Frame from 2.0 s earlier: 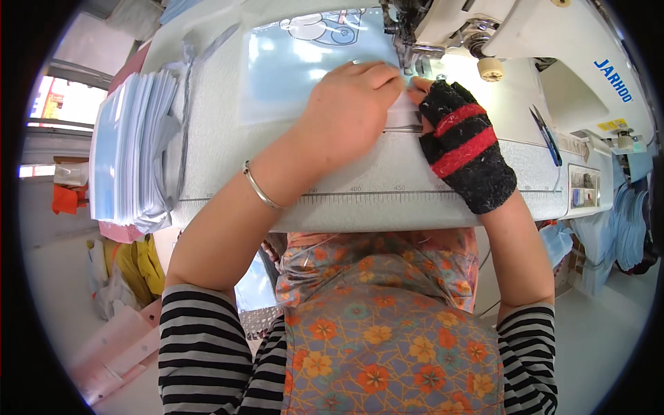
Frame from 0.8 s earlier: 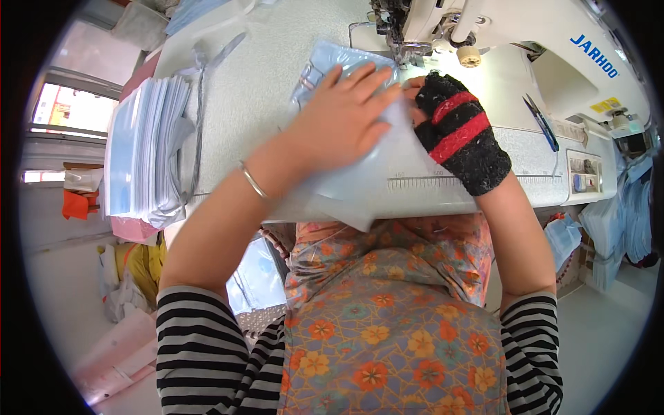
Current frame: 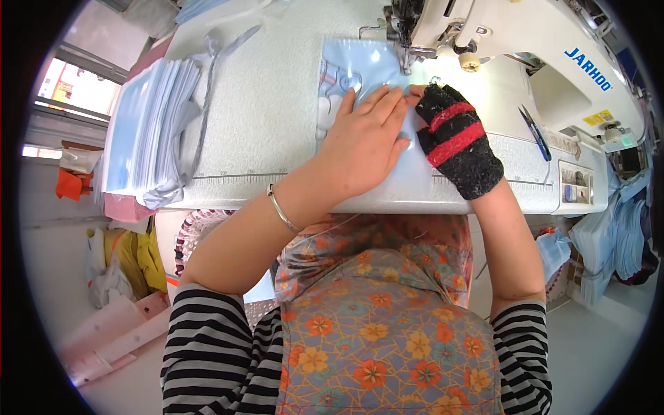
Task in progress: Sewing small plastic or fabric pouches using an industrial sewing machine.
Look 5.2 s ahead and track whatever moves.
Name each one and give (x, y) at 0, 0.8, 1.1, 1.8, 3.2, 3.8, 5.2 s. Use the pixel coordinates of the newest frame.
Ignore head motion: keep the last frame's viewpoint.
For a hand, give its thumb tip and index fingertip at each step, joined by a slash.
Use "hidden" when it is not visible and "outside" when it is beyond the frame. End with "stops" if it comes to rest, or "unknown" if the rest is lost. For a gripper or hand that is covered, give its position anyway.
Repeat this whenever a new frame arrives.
light blue plastic pouch with cartoon print: (371, 119) (354, 49) (334, 63) (340, 57) (203, 277) (258, 275) (258, 275)
left hand: (401, 141)/(400, 103) (381, 100)/(395, 81) (390, 119)/(396, 87) (392, 114)/(394, 97) (217, 289)/(210, 275) (281, 155)/(258, 114) (143, 131)/(141, 137)
right hand: (427, 124)/(407, 100) (410, 122)/(407, 94) (415, 119)/(409, 93) (424, 116)/(411, 99) (454, 84)/(443, 77) (438, 100)/(425, 94) (435, 97)/(422, 91)

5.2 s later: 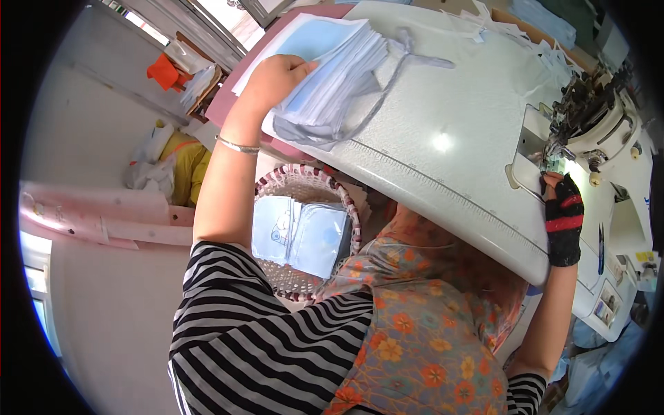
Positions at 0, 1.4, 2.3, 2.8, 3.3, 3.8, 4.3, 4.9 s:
plain light blue plastic pouch: (306, 47) (478, 198) (490, 197) (498, 198) (498, 200) (504, 183) (515, 150) (525, 118)
left hand: (315, 68)/(303, 71) (518, 156)/(519, 147) (515, 184)/(530, 173) (523, 178)/(532, 162) (512, 184)/(527, 170) (511, 230)/(525, 207) (511, 201)/(526, 195) (519, 162)/(535, 159)
right hand: (551, 186)/(545, 177) (525, 235)/(522, 212) (537, 221)/(533, 202) (542, 204)/(538, 182) (540, 204)/(535, 187) (539, 209)/(534, 189) (539, 207)/(536, 184) (540, 201)/(538, 176)

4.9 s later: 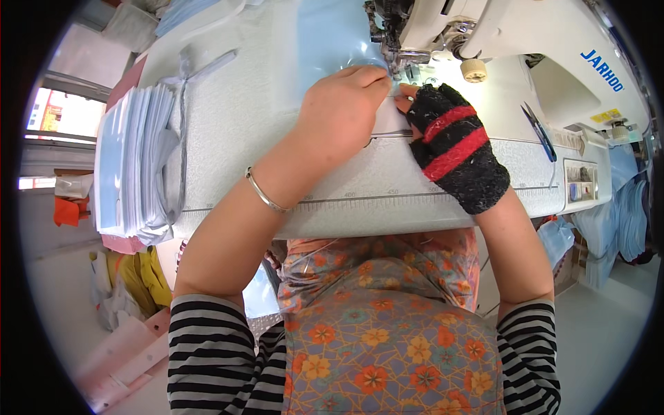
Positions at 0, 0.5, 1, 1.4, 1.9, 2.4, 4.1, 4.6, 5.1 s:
plain light blue plastic pouch: (334, 50) (329, 49) (325, 42) (318, 126) (325, 129) (315, 101) (360, 150) (354, 151) (350, 149)
left hand: (364, 102)/(384, 84) (364, 99)/(384, 82) (357, 87)/(373, 74) (377, 118)/(383, 88) (383, 116)/(387, 83) (365, 115)/(383, 99) (389, 145)/(389, 107) (364, 115)/(369, 92) outside

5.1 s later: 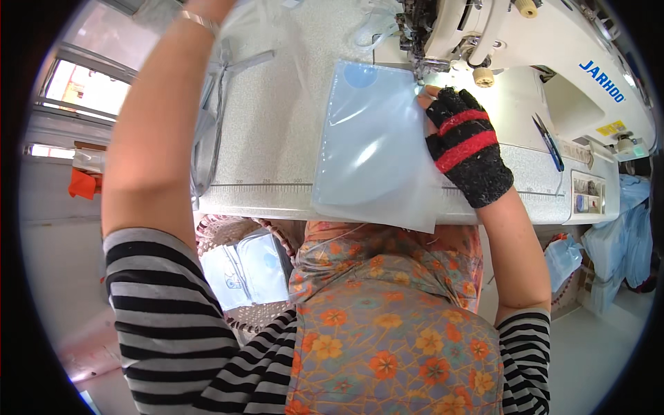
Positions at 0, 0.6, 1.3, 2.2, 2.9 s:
plain light blue plastic pouch: (373, 145) (380, 144) (380, 101) (355, 65) (345, 81)
left hand: outside (405, 146)/(408, 101) (400, 136)/(413, 117) (396, 116)/(406, 90) (408, 137)/(411, 116)
right hand: (438, 131)/(422, 99) (441, 139)/(423, 113) (439, 139)/(423, 113) (432, 123)/(420, 103) (438, 126)/(425, 108)

